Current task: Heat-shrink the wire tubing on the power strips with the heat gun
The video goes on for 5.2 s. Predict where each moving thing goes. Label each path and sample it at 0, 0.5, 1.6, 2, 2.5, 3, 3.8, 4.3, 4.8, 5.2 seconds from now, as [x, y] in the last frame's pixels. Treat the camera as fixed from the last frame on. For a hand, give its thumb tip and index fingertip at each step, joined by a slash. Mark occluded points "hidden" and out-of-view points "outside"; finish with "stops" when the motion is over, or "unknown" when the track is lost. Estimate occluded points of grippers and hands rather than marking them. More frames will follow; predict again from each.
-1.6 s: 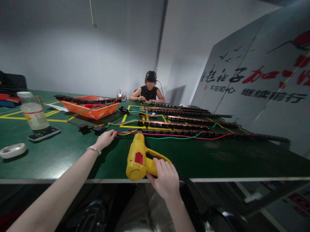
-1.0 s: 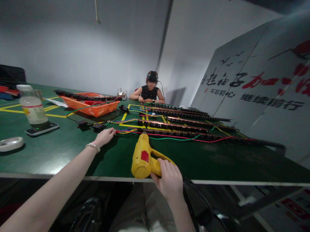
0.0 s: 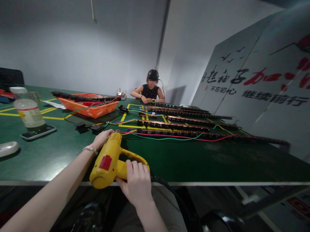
yellow heat gun: [109, 163] [130, 162] [110, 164] [117, 163] [141, 162] [140, 161] [108, 162] [124, 162] [147, 164] [158, 167]
left hand: [114, 134]/[113, 136] [115, 132]/[113, 137] [115, 132]/[113, 137] [115, 132]/[114, 137] [115, 133]/[113, 138] [115, 132]/[113, 137] [114, 134]/[113, 137] [115, 133]/[114, 137] [130, 143]/[133, 143] [132, 141]/[135, 135]
right hand: [115, 176]/[127, 162] [138, 175]/[146, 162] [116, 178]/[128, 163] [124, 176]/[134, 162] [148, 175]/[155, 163] [147, 173]/[155, 163] [114, 175]/[127, 161] [132, 174]/[140, 161] [156, 177]/[162, 164] [168, 180]/[173, 166]

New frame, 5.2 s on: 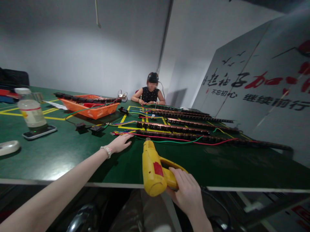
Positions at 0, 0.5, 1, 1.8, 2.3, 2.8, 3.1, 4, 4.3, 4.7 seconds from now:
yellow heat gun: [156, 169] [155, 169] [155, 169] [121, 172] [106, 175] [125, 173] [140, 172] [143, 171] [125, 169] [113, 170]
left hand: [131, 142]/[134, 136] [131, 144]/[131, 144] [127, 144]/[125, 144] [115, 134]/[111, 143] [112, 133]/[109, 141] [115, 136]/[113, 142] [114, 132]/[113, 137] [114, 132]/[112, 140] [116, 134]/[112, 142] [116, 134]/[115, 139]
right hand: [165, 183]/[170, 169] [165, 182]/[170, 169] [163, 187]/[170, 172] [107, 207]/[128, 159] [85, 218]/[114, 160] [115, 210]/[132, 161] [135, 203]/[146, 161] [135, 196]/[148, 169] [112, 197]/[133, 167] [95, 205]/[122, 169]

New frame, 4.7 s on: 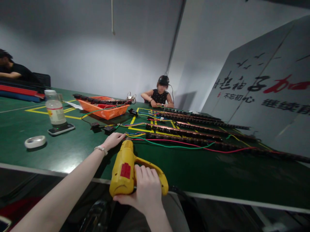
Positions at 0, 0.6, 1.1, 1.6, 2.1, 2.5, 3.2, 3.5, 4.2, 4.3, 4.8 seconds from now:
yellow heat gun: [126, 170] [140, 173] [163, 175] [150, 171] [126, 171] [137, 171] [164, 172] [153, 171] [129, 173] [131, 176] [151, 171]
left hand: [127, 135]/[125, 140] [126, 138]/[120, 144] stops
right hand: [110, 202]/[134, 170] [130, 204]/[147, 170] [157, 202]/[169, 173] [140, 195]/[157, 171] [112, 200]/[136, 170] [126, 201]/[145, 170] [157, 195]/[170, 172] [143, 193]/[159, 172] [116, 208]/[138, 175] [118, 211]/[139, 175] [143, 195]/[157, 172]

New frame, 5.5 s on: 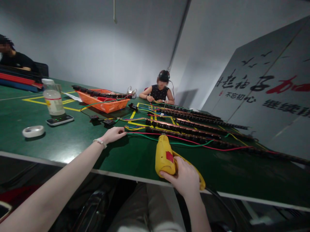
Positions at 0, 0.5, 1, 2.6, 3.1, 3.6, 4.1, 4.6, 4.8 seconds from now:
yellow heat gun: [167, 157] [164, 155] [139, 160] [137, 162] [137, 162] [137, 162] [141, 162] [166, 165] [169, 166]
right hand: [161, 170]/[173, 162] [160, 164]/[170, 157] [128, 178]/[145, 163] unknown

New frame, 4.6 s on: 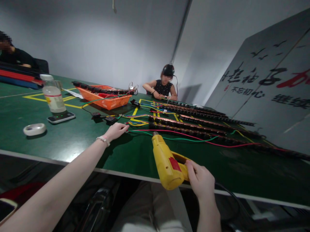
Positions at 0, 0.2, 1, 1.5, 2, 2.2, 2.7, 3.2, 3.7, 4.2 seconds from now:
yellow heat gun: [170, 164] [173, 165] [140, 164] [140, 163] [162, 164] [170, 164] [175, 165] [152, 162] [138, 161] [156, 164]
right hand: [188, 162]/[186, 166] [190, 166]/[188, 169] [159, 165]/[159, 170] [161, 164]/[160, 170] [185, 166]/[180, 169] [195, 168]/[188, 168] [199, 169]/[192, 171] [176, 166]/[171, 169] [162, 166]/[158, 168] [180, 165]/[175, 169]

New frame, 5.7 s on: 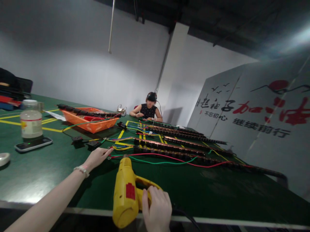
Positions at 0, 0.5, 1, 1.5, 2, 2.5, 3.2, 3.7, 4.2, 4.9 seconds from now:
yellow heat gun: [129, 191] [120, 193] [148, 193] [162, 193] [138, 192] [112, 194] [147, 193] [157, 193] [136, 190] [117, 194]
right hand: [147, 190]/[146, 197] [141, 192]/[140, 197] [166, 190]/[165, 195] [179, 192]/[177, 195] [154, 190]/[155, 197] [133, 192]/[134, 198] [164, 189]/[164, 197] [174, 192]/[173, 197] [152, 191]/[154, 199] [135, 194]/[138, 199]

